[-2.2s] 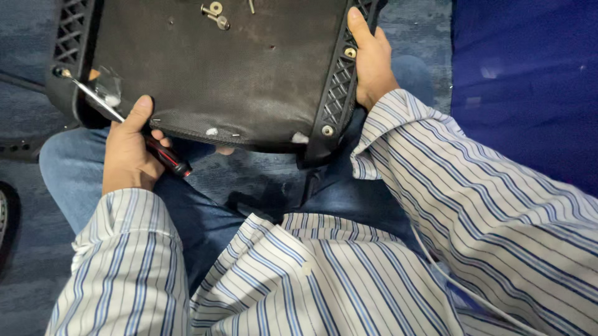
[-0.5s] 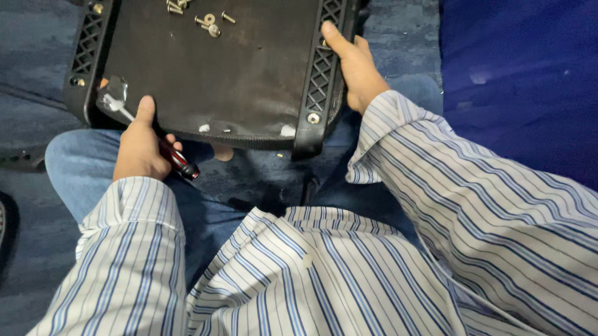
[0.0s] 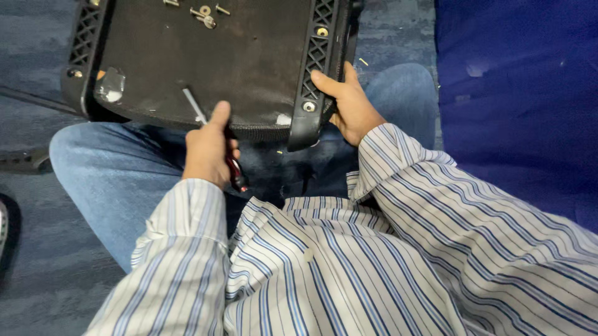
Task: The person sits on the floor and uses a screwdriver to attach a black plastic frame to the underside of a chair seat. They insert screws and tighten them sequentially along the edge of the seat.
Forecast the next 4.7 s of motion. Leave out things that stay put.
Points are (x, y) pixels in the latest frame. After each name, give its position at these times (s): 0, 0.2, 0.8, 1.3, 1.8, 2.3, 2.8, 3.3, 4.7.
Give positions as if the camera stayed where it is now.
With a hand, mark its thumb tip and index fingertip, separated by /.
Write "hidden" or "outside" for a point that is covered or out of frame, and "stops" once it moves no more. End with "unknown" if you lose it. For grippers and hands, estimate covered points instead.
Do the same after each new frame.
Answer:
screwdriver with red and black handle: (217, 140) (228, 139) (245, 114) (270, 101) (279, 116) (279, 111) (281, 116) (281, 124) (286, 129)
black chair seat: (206, 49) (209, 44) (215, 23) (220, 17) (215, 30) (209, 31) (205, 35) (203, 37) (209, 56)
black plastic lattice armrest frame: (319, 51) (320, 47) (320, 38) (325, 34) (323, 40) (320, 38) (322, 39) (322, 40) (327, 60)
left hand: (224, 102)/(228, 121) (239, 105)/(237, 124) (259, 118)/(233, 129) (288, 119)/(276, 81) (302, 136)/(292, 98) (298, 123)/(287, 91) (298, 125)/(283, 92) (301, 132)/(292, 98) (301, 151)/(303, 101)
right hand: (316, 76)/(326, 59) (308, 80)/(319, 60) (307, 73)/(328, 52) (310, 70)/(323, 50) (312, 74)/(339, 42) (308, 67)/(337, 41) (310, 67)/(336, 44) (318, 72)/(333, 41) (313, 65)/(340, 53)

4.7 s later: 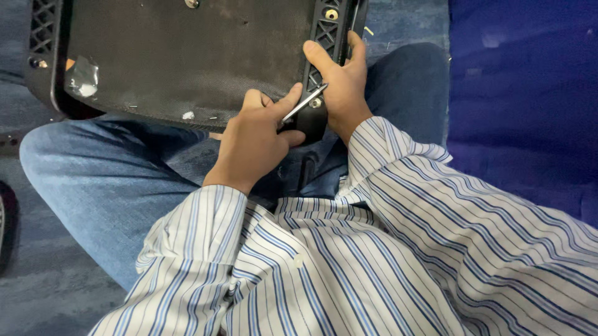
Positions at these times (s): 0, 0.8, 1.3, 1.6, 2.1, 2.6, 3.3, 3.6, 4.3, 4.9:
screwdriver with red and black handle: (283, 119) (281, 57) outside outside outside outside outside outside outside outside
black chair seat: (192, 35) (186, 14) outside outside outside outside outside outside outside outside
black plastic lattice armrest frame: (327, 39) (333, 28) (326, 25) (332, 34) (326, 34) (327, 36) (326, 21) (329, 24) (326, 27) (316, 28)
left hand: (299, 143)/(301, 88) (301, 59)/(295, 26) outside outside outside outside (318, 7)/outside (320, 7)/outside (317, 13)/outside (305, 8)/outside
right hand: (311, 45)/(341, 28) (315, 46)/(353, 8) (299, 62)/(347, 20) outside outside outside outside outside outside outside

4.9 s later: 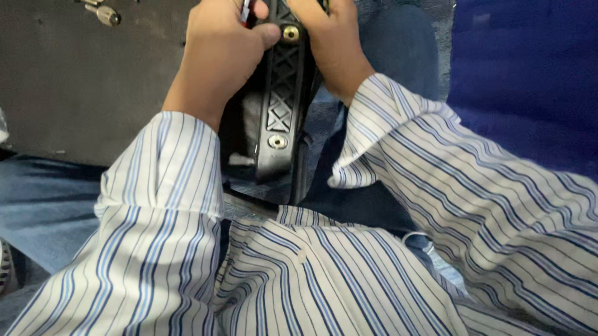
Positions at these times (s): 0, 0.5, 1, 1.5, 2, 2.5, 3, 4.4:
screwdriver with red and black handle: (245, 17) (246, 65) (245, 71) (243, 72) (241, 19) hidden hidden (226, 24)
black chair seat: (114, 51) (121, 106) (130, 107) (133, 107) (108, 100) (98, 80) (76, 80) (76, 80)
black plastic lattice armrest frame: (288, 54) (291, 60) (293, 61) (293, 60) (289, 43) (285, 82) (287, 15) (267, 35)
left hand: (274, 37)/(255, 27) (279, 94)/(248, 47) (283, 103)/(251, 55) (285, 106)/(249, 53) (281, 35)/outside (278, 70)/(235, 44) (261, 58)/(239, 56) (225, 55)/(199, 32)
right hand: (298, 2)/(292, 14) outside/(296, 7) (297, 4)/(294, 6) (296, 2)/(289, 9) outside outside (121, 34)/(88, 28) (136, 72)/(126, 67)

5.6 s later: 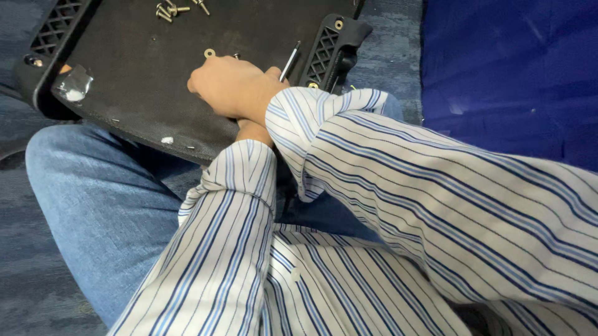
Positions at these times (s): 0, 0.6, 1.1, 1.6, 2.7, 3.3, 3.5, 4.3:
black plastic lattice armrest frame: (315, 84) (309, 87) (311, 86) (311, 87) (304, 100) (313, 85) (314, 88) (311, 90)
short silver screw: (237, 57) (237, 57) (237, 57) (237, 57) (234, 60) (319, 64) (319, 71) (316, 86)
left hand: (294, 90)/(274, 81) (297, 93)/(278, 87) (300, 93)/(280, 84) (299, 95)/(280, 90) (294, 91)/(276, 86) (304, 94)/(284, 92) (305, 95)/(287, 94) (302, 99)/(286, 93)
right hand: (215, 97)/(209, 98) (342, 16)/(348, 26) (341, 15)/(345, 20) (340, 17)/(347, 14) (245, 56)/(238, 52) (320, 68)/(331, 59) (321, 78)/(331, 68) (313, 89)/(325, 87)

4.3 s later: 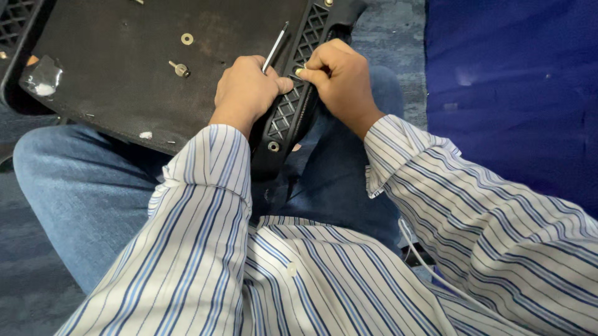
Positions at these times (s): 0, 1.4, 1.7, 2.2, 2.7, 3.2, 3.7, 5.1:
screwdriver with red and black handle: (264, 69) (254, 77) (260, 83) (259, 82) (235, 82) (240, 84) (244, 88) (349, 25)
black plastic lattice armrest frame: (299, 74) (288, 87) (279, 131) (279, 120) (296, 54) (301, 52) (303, 53) (306, 47)
short silver screw: (302, 69) hidden hidden hidden hidden (306, 50) stops
silver screw: hidden outside outside (221, 13) (281, 58) (275, 112) hidden (277, 110)
left hand: (290, 83)/(273, 79) (277, 88)/(262, 80) (267, 84)/(266, 85) (278, 91)/(264, 91) (259, 100)/(249, 91) (267, 111)/(253, 93) (267, 115)/(253, 98) (279, 125)/(265, 92)
right hand: (301, 73)/(313, 70) (198, 29)/(196, 24) outside outside (282, 53)/(278, 42) (280, 114)/(279, 110) (279, 126)/(280, 123) (342, 31)/(347, 6)

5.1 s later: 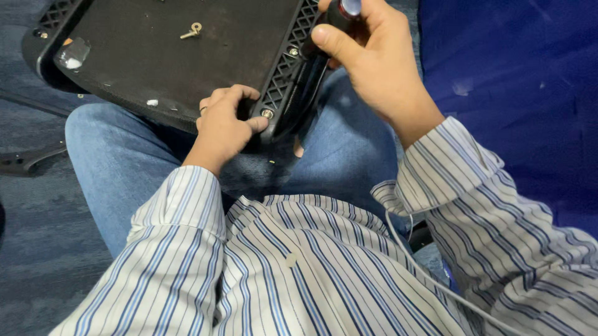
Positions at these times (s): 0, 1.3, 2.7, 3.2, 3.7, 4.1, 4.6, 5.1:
screwdriver with red and black handle: (325, 30) (293, 59) (266, 76) (263, 70) (258, 67) (261, 65) (264, 61) (259, 62)
right hand: (318, 35)/(323, 14) (293, 63)/(292, 20) (239, 65)/(254, 39) (248, 49)/(267, 15) (248, 72)/(263, 39) (243, 67)/(266, 38) (263, 69)/(259, 37) (254, 72)/(237, 46)

